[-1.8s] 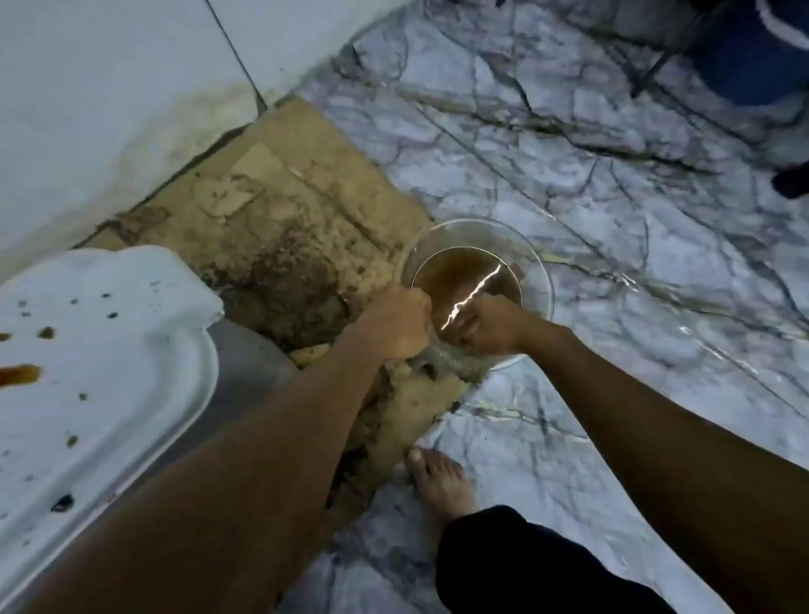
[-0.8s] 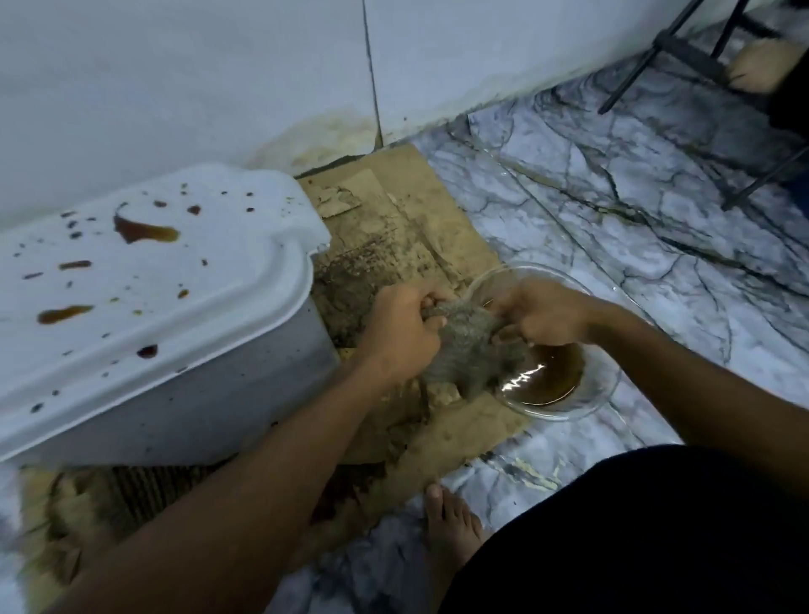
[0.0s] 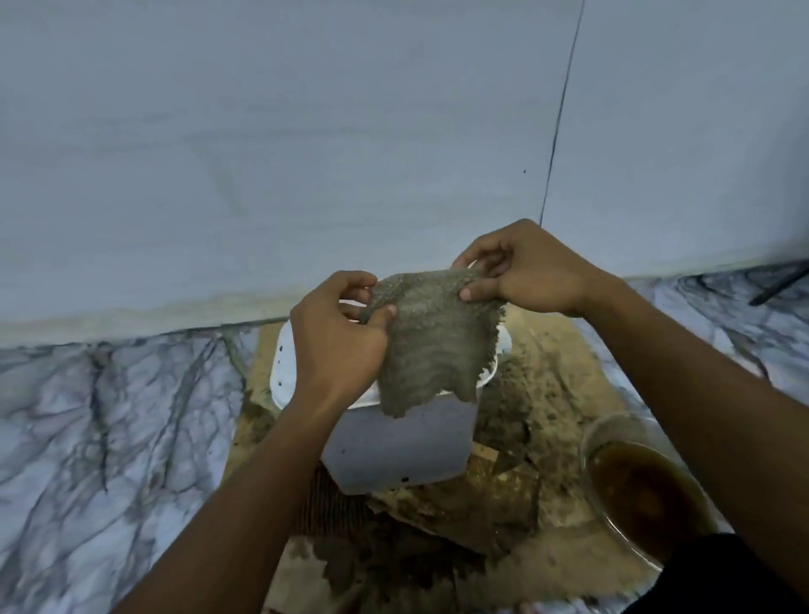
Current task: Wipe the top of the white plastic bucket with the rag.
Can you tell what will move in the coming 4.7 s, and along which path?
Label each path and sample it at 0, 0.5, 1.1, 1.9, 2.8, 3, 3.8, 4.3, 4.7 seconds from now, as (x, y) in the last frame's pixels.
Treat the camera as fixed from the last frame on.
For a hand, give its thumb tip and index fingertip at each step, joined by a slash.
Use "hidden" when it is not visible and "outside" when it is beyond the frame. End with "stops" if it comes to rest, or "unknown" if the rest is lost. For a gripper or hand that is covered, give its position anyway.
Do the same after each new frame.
gray-brown frayed rag: (434, 335) (399, 336) (400, 337) (359, 343) (381, 336) (359, 353) (360, 343) (355, 360) (381, 351)
left hand: (390, 303)/(377, 280) (427, 321)/(407, 290) (440, 341)/(423, 299) (398, 334)/(376, 298) (423, 333)/(403, 296) (383, 350)/(377, 311) (388, 330)/(372, 297) (383, 375)/(373, 328) (412, 377)/(401, 325)
right hand: (461, 295)/(453, 273) (454, 368)/(450, 279) (463, 379)/(456, 307) (453, 383)/(451, 305) (442, 383)/(438, 307) (441, 386)/(436, 309) (442, 388)/(439, 311) (447, 390)/(440, 311) (447, 383)/(439, 306)

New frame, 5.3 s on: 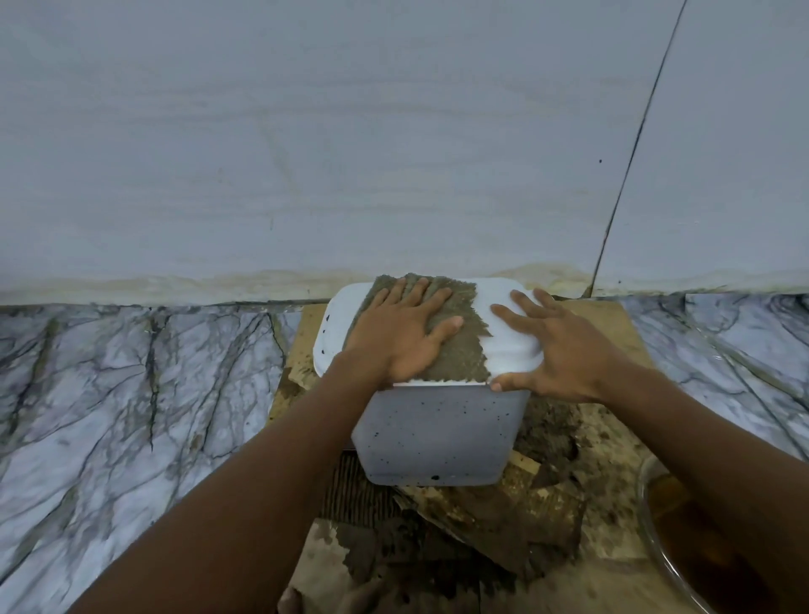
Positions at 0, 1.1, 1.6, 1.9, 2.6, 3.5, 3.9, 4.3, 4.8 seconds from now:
gray-brown frayed rag: (423, 327) (409, 308) (388, 314) (375, 320) (375, 316) (374, 308) (386, 338) (373, 321) (380, 326)
left hand: (457, 314)/(447, 280) (437, 275)/(427, 291) (413, 285)/(390, 279) (388, 293)/(356, 278) (394, 287)/(360, 281) (391, 275)/(367, 290) (416, 325)/(383, 292) (382, 297)/(358, 273) (406, 312)/(392, 292)
right hand: (490, 383)/(492, 299) (485, 385)/(501, 295) (480, 385)/(496, 293) (483, 388)/(498, 296) (484, 385)/(495, 294) (484, 382)/(498, 294) (484, 381)/(496, 292) (484, 372)/(496, 290) (479, 364)/(494, 286)

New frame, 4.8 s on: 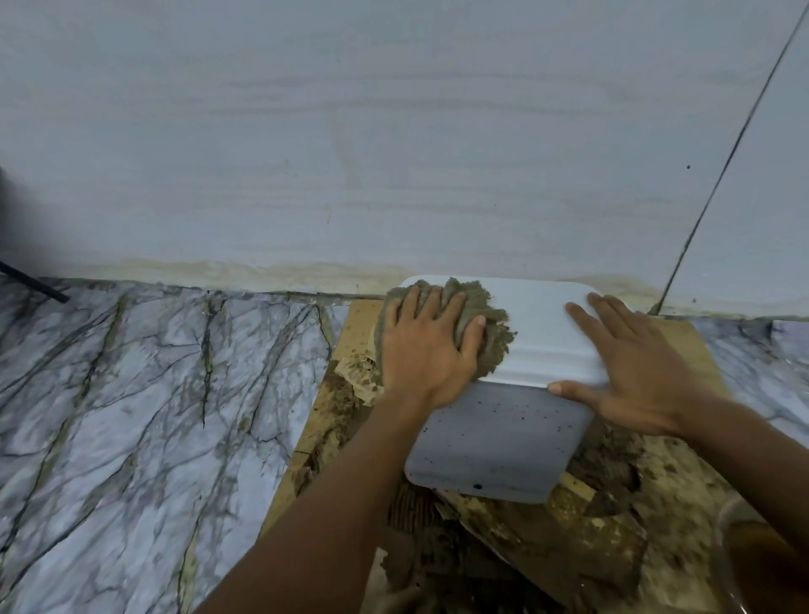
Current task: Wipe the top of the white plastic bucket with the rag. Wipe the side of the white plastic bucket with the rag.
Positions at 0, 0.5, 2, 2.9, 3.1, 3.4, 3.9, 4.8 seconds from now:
gray-brown frayed rag: (445, 329) (457, 330) (449, 312) (431, 293) (462, 306) (456, 302) (451, 321) (537, 329)
white lidded plastic bucket: (497, 389) (498, 387) (501, 371) (505, 367) (500, 365) (497, 357) (492, 351) (492, 349)
left hand: (475, 317)/(458, 294) (488, 315)/(472, 290) (469, 315)/(450, 277) (437, 277)/(417, 266) (487, 330)/(473, 285) (478, 305)/(454, 258) (468, 322)/(440, 288) (564, 346)/(555, 300)
right hand: (555, 379)/(572, 296) (558, 379)/(572, 295) (550, 339)/(563, 272) (549, 332)/(561, 273) (550, 323)/(560, 268) (547, 304)/(552, 261) (544, 277)/(547, 249) (550, 275)/(552, 247)

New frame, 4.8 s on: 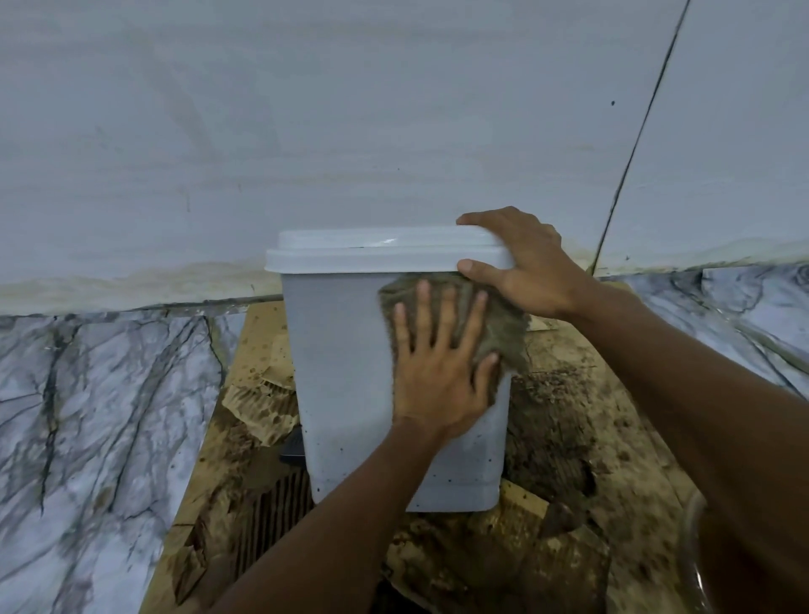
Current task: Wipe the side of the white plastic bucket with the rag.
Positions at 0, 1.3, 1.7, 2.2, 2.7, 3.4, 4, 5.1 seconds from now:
gray-brown frayed rag: (455, 329) (491, 423) (408, 416) (377, 430) (350, 368) (352, 388) (414, 418) (397, 320)
left hand: (491, 347)/(472, 288) (504, 463)/(516, 411) (416, 428)/(425, 382) (399, 442)/(388, 391) (363, 369)/(313, 339) (372, 393)/(320, 362) (447, 433)/(405, 394) (441, 326)/(403, 277)

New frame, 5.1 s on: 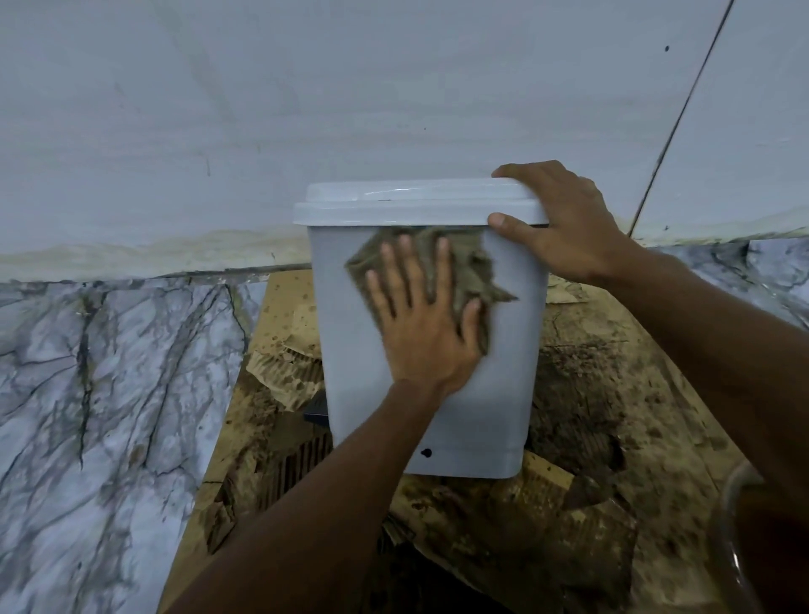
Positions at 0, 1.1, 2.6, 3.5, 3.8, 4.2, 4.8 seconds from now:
gray-brown frayed rag: (426, 285) (484, 428) (388, 233) (426, 278) (469, 315) (458, 328) (564, 336)
white lidded plastic bucket: (426, 328) (430, 326) (414, 344) hidden hidden hidden hidden
left hand: (472, 291)/(433, 240) (492, 463)/(517, 424) (413, 200)/(429, 192) (491, 251)/(458, 206) (551, 297)/(508, 228) (414, 282)/(398, 229) (415, 300)/(388, 245)
right hand: (496, 209)/(496, 173) (499, 213)/(501, 174) (502, 228)/(504, 185) (521, 367)/(531, 283) (560, 387)/(591, 290) (445, 315)/(454, 241) (471, 319)/(494, 251)

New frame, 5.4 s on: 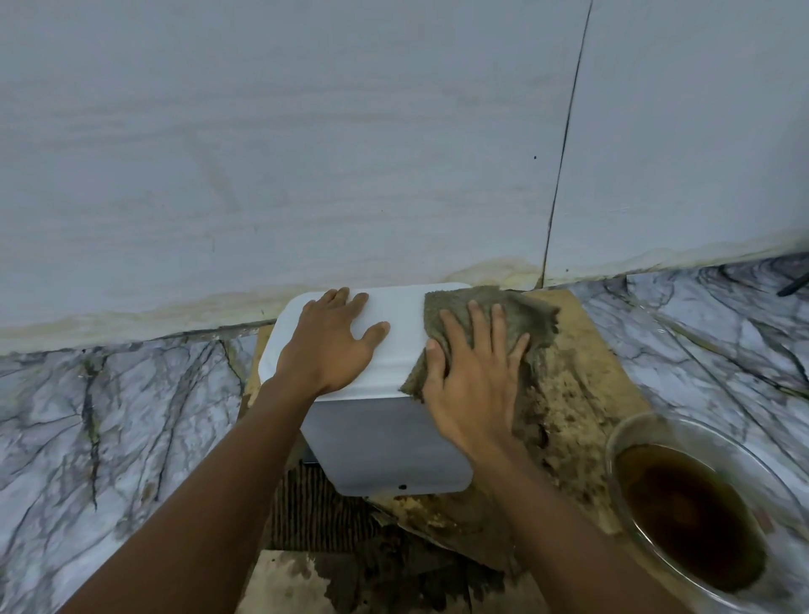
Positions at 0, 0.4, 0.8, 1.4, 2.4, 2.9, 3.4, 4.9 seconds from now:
gray-brown frayed rag: (478, 342) (476, 331) (438, 347) (383, 344) (410, 333) (389, 323) (377, 300) (389, 307)
white lidded plastic bucket: (389, 395) (389, 395) (389, 395) (388, 395) (429, 389) (403, 369) (380, 348) (399, 358)
left hand: (381, 317)/(362, 289) (381, 319)/(361, 291) (366, 297)/(354, 276) (386, 332)/(381, 299) (427, 319)/(415, 284) (398, 303)/(390, 278) (388, 279)/(390, 264) (394, 278)/(395, 263)
right hand: (435, 340)/(445, 313) (441, 320)/(453, 289) (374, 357)/(376, 314) (438, 374)/(462, 278) (461, 393)/(485, 308) (438, 392)/(446, 303) (399, 366)/(433, 296) (403, 370)/(420, 287)

